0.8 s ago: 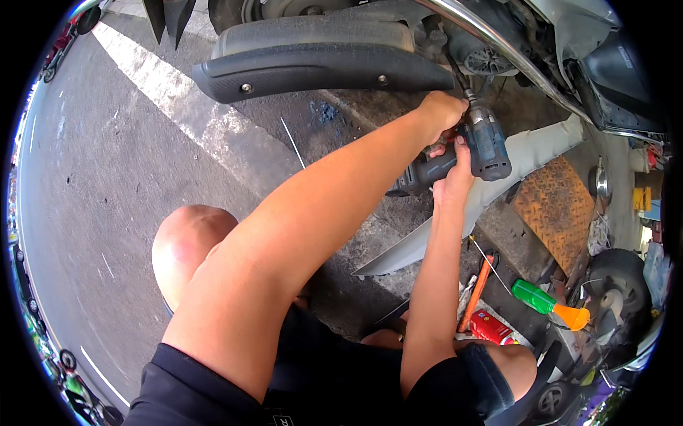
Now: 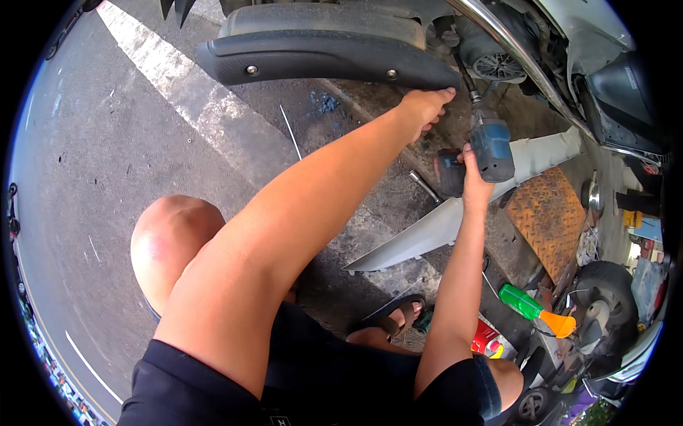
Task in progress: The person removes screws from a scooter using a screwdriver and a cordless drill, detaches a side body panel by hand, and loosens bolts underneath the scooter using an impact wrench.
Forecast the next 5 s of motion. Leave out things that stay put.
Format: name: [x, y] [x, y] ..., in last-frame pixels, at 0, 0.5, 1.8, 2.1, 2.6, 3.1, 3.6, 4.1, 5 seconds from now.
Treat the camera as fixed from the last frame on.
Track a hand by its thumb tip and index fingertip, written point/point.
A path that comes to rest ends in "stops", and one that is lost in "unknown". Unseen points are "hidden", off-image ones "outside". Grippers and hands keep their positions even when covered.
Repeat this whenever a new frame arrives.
blue cordless impact wrench: [487, 151] [489, 152] [383, 202] [370, 208] [387, 209] stops
left hand: [457, 92]/[447, 101] [476, 90]/[470, 98] [390, 156]/[385, 163] [419, 180]/[413, 169] [602, 134]/[604, 112] [585, 131]/[576, 122] [586, 134]/[580, 126] [592, 129]/[582, 118] [367, 137]/[369, 140]
right hand: [465, 146]/[470, 139] [470, 149]/[470, 144] [375, 196]/[367, 196] [346, 217]/[344, 222] [640, 137]/[638, 138] unknown

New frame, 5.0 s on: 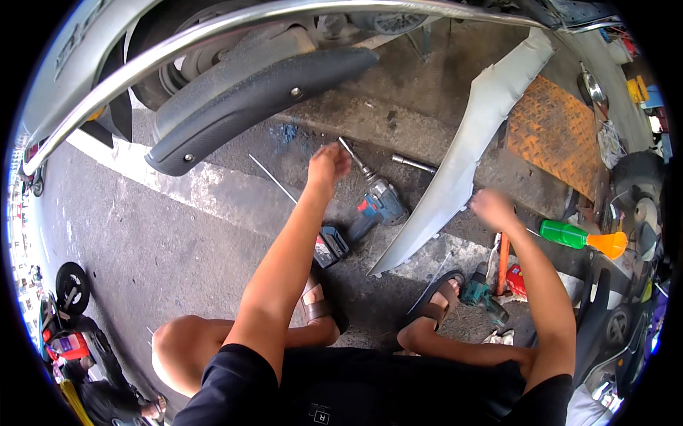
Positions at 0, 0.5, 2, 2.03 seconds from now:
left hand: [336, 145]/[340, 147] [369, 86]/[379, 86] [344, 279]/[367, 242] [340, 285]/[364, 246]
right hand: [467, 208]/[469, 204] [459, 215]/[459, 211] [484, 332]/[485, 298] [485, 330]/[486, 298]

